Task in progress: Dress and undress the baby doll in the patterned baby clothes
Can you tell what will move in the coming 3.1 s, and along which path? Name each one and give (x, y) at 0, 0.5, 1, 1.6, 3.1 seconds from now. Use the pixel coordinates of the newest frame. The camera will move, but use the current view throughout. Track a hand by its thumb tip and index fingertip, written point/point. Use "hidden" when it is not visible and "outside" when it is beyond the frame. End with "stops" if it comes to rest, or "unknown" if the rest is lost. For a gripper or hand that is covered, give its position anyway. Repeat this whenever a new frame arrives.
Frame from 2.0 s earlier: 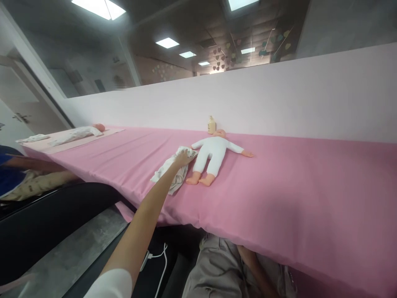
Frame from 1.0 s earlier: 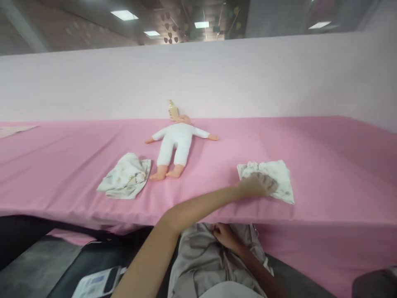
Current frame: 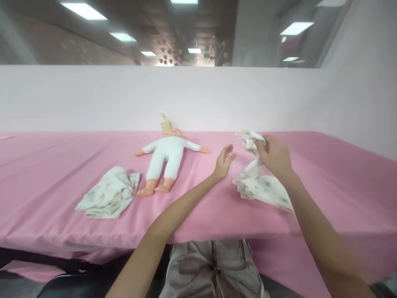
patterned white baby shirt: (252, 152) (195, 144) (209, 146) (210, 150) (207, 152)
left hand: (235, 151)/(233, 144) (190, 119)/(191, 116) (205, 128)/(201, 130) (215, 126)/(212, 128) (195, 137)/(203, 136)
right hand: (258, 142)/(257, 144) (205, 128)/(206, 137) (218, 122)/(214, 128) (219, 124)/(215, 111) (227, 132)/(225, 125)

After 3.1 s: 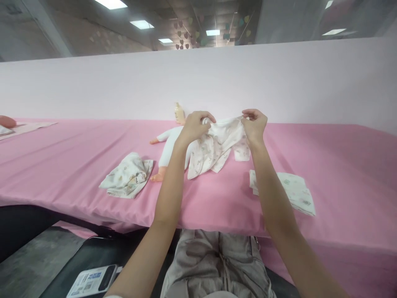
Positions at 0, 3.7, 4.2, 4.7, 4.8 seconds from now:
baby doll with white body: (173, 138) (173, 138) (181, 133) (184, 121) (192, 116)
patterned white baby shirt: (219, 142) (225, 156) (199, 146) stops
right hand: (244, 121)/(242, 113) (245, 140)/(246, 141) (210, 135)/(210, 137) (192, 125)/(192, 131) (202, 121)/(201, 127)

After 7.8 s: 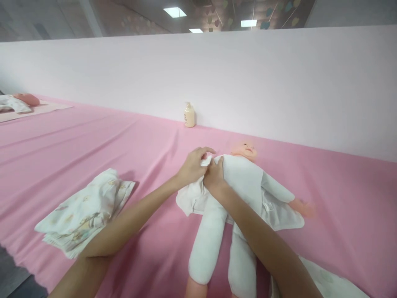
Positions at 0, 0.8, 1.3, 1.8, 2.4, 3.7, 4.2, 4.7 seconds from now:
baby doll with white body: (237, 184) (231, 189) (227, 191) (224, 190) (224, 188) (217, 194) (219, 190) (215, 190)
patterned white baby shirt: (196, 194) (197, 185) (195, 188) (195, 187) (214, 176) (214, 176) (214, 176) (208, 171)
left hand: (204, 165)/(214, 154) (207, 153)/(207, 159) (215, 152)/(219, 156) (215, 154)/(221, 151) (265, 221)/(282, 210) (253, 191)/(260, 181) (248, 160)/(250, 141) (248, 160)/(251, 142)
right hand: (203, 173)/(200, 166) (213, 162)/(215, 159) (217, 158)/(218, 161) (221, 157)/(224, 162) (220, 155)/(230, 163) (244, 149)/(236, 150) (246, 167)/(252, 166) (249, 153)/(248, 153)

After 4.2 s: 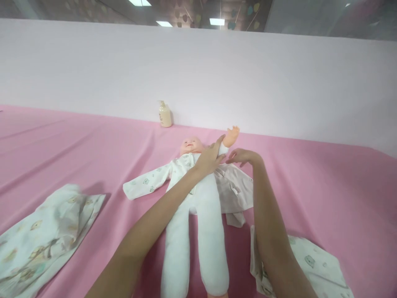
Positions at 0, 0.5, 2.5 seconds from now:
baby doll with white body: (200, 187) (196, 187) (191, 190)
patterned white baby shirt: (189, 171) (186, 170) (193, 184)
left hand: (225, 154)/(225, 136) (225, 154)/(226, 137) (177, 158)/(179, 159)
right hand: (224, 161)/(230, 160) (226, 148)/(226, 148) (209, 160)/(203, 159)

